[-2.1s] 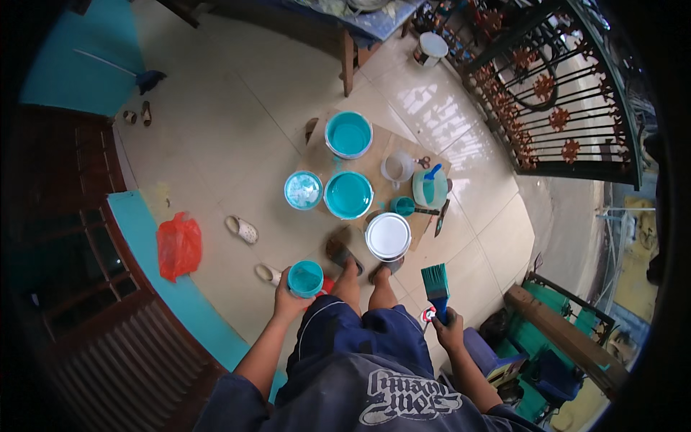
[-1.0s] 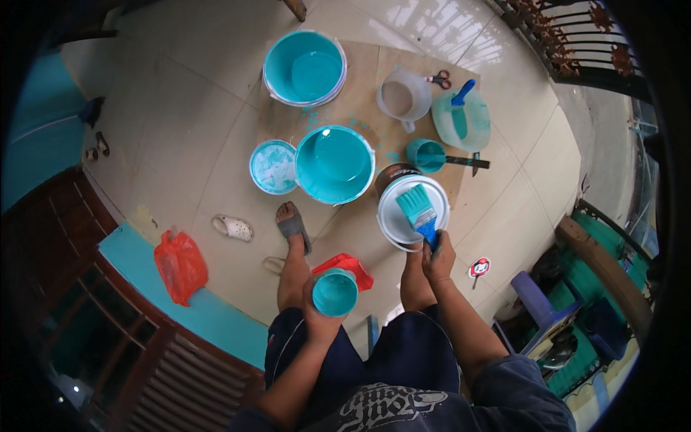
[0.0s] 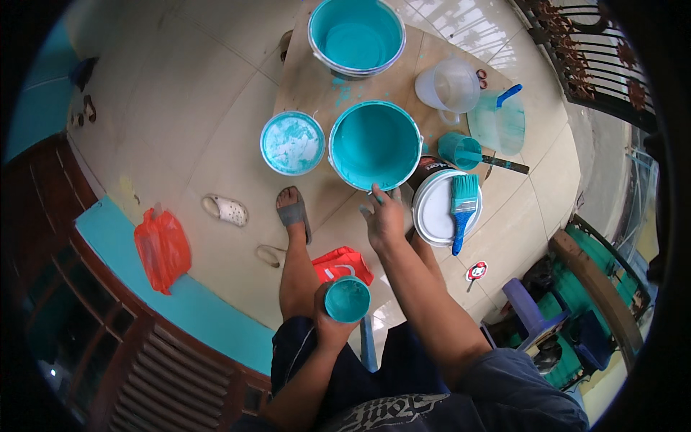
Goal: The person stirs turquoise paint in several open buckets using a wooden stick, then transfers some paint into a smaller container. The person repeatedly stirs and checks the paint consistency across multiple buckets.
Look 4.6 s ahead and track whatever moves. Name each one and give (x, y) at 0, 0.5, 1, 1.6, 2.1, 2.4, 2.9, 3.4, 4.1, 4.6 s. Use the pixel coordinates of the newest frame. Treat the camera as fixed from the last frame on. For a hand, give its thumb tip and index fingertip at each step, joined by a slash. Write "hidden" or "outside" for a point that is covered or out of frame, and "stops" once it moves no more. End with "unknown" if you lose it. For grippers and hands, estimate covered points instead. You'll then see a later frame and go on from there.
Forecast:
wide blue-handled paintbrush: (463, 207) (463, 207) (463, 207) (463, 207) (463, 208) (481, 182) (471, 158) stops
white bucket lid with turquoise underside: (447, 207) (447, 207) (447, 207) (447, 207) (447, 207) (447, 207) (447, 207) (447, 207) (445, 207) (455, 222)
right hand: (373, 189)/(384, 182) (386, 185)/(390, 179) (379, 192)/(381, 184) (440, 263)/(453, 252) (451, 247)/(464, 239) (478, 219)/(492, 210) (480, 190)/(496, 174) (484, 192)/(500, 191) (469, 201)/(474, 188) (471, 235)/(480, 218)

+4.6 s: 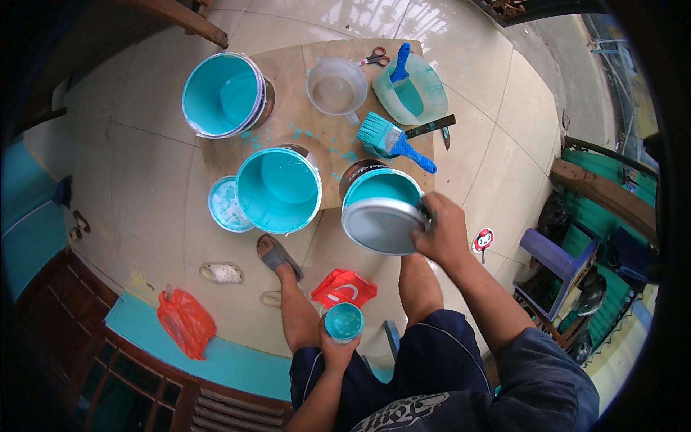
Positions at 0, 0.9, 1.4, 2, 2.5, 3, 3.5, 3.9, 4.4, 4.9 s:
white bucket lid with turquoise underside: (385, 226) (342, 124) (334, 91) (345, 104) stops
dark wooden stirring stick: (425, 129) (425, 129) (425, 129) (425, 129) (415, 141) (435, 148) (422, 232) (395, 227) (423, 237) (445, 235)
right hand: (418, 227)/(421, 207) (393, 150)/(384, 138) (372, 121)/(367, 116) (440, 142)/(450, 138) (431, 142)/(435, 136) (467, 159)/(471, 148) (450, 243)/(452, 239) (395, 235)/(397, 226) (454, 259)/(457, 253) (495, 252)/(493, 243)

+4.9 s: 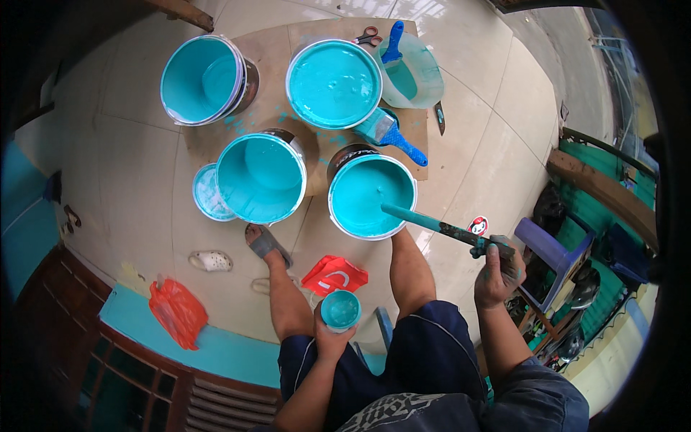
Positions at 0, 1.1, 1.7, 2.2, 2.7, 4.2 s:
small paint-coated plastic cup: (340, 310) (466, 167) (342, 252) (360, 273) (348, 280) (328, 301)
dark wooden stirring stick: (441, 228) (441, 257) (470, 183) (469, 127) (463, 121) (419, 104)
left hand: (356, 323)/(330, 302) (462, 195)/(455, 129) (357, 249)/(326, 213) (377, 283)/(340, 240) (369, 290)/(326, 252) (341, 297)/(303, 271)
right hand: (493, 247)/(492, 237) (472, 275)/(468, 275) (523, 202)/(519, 198) (509, 143)/(506, 136) (497, 131)/(498, 125) (391, 120)/(397, 110)

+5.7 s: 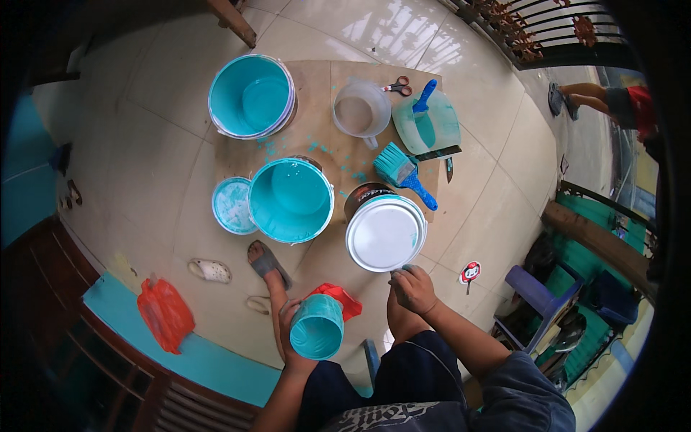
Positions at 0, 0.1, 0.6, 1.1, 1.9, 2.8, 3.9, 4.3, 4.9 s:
small paint-coated plastic cup: (317, 327) (315, 327) (319, 327) (317, 328) (292, 328) (290, 327) (278, 324) stops
dark wooden stirring stick: (434, 154) (434, 154) (434, 153) (447, 186) (281, 205) (319, 211) (294, 181) (307, 232) (316, 217)
left hand: (331, 331)/(295, 306) (327, 329)/(292, 306) (335, 332)/(299, 307) (330, 328)/(294, 307) (313, 329)/(269, 312) (309, 328)/(267, 308) (295, 324)/(255, 306) stops
right hand: (398, 281)/(396, 274) (404, 266)/(411, 256) (441, 149)/(443, 145) (496, 210)/(498, 201) (289, 219)/(280, 211) (336, 234)/(325, 222) (291, 185)/(285, 177) (322, 253)/(310, 239) (324, 239)/(315, 227)

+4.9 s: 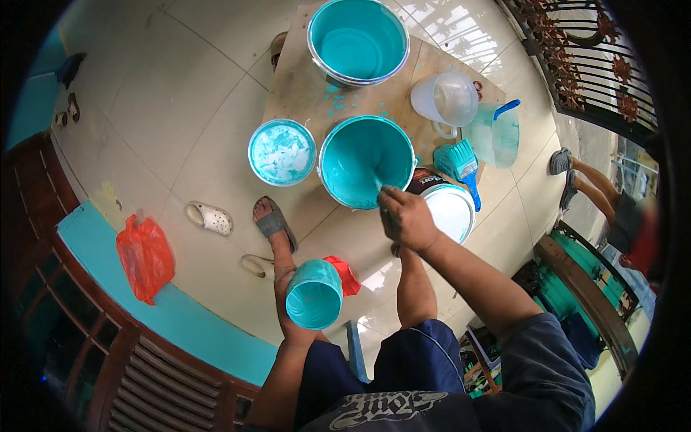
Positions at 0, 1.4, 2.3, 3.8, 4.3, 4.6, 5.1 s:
small paint-coated plastic cup: (314, 296) (317, 299) (319, 296) (296, 90) (310, 91) stops
open black bucket of turquoise paint: (366, 162) (366, 162) (366, 162) (366, 162) (366, 162) (368, 162) (394, 161)
dark wooden stirring stick: (380, 187) (379, 151) (364, 187) (393, 177) (389, 185) (401, 174) (408, 183)
left hand: (327, 298)/(291, 274) (331, 300)/(295, 275) (334, 300)/(299, 273) (311, 108)/(277, 86) (295, 128)/(271, 116) (304, 166)/(308, 162) (350, 187)/(335, 160)
right hand: (384, 211)/(380, 197) (381, 172)/(379, 153) (370, 214)/(369, 196) (401, 196)/(403, 185) (398, 205)/(399, 193) (410, 202)/(407, 187) (416, 208)/(414, 191)

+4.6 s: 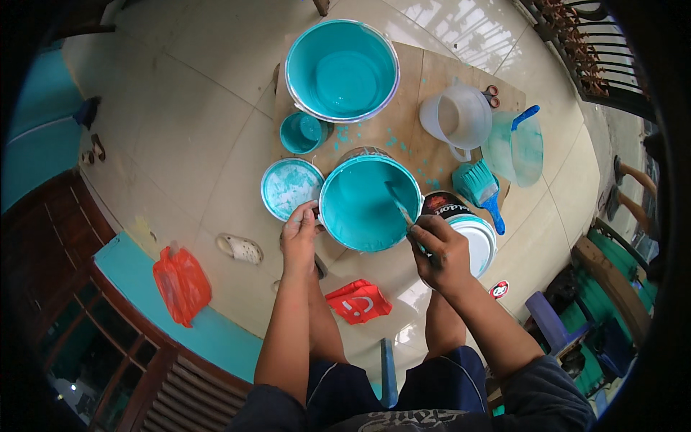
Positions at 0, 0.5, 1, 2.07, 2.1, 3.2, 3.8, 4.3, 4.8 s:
open black bucket of turquoise paint: (370, 202) (393, 202) (395, 212) (401, 212) stops
dark wooden stirring stick: (405, 214) (414, 221) (408, 212) (432, 188) (432, 186) (428, 205) (424, 196) (398, 246) (432, 183)
left hand: (310, 208)/(315, 201) (354, 229)/(337, 202) (356, 231)/(334, 198) (359, 233)/(345, 203) (359, 234)/(346, 203) (354, 232)/(340, 199) (346, 228)/(338, 193) (343, 219)/(336, 186) (351, 224)/(344, 191)
right hand: (415, 242)/(411, 228) (424, 247)/(419, 230) (420, 221)/(418, 213) (443, 202)/(441, 193) (443, 202)/(440, 192) (443, 227)/(432, 210) (426, 204)/(427, 193) (411, 258)/(406, 245) (442, 201)/(438, 187)

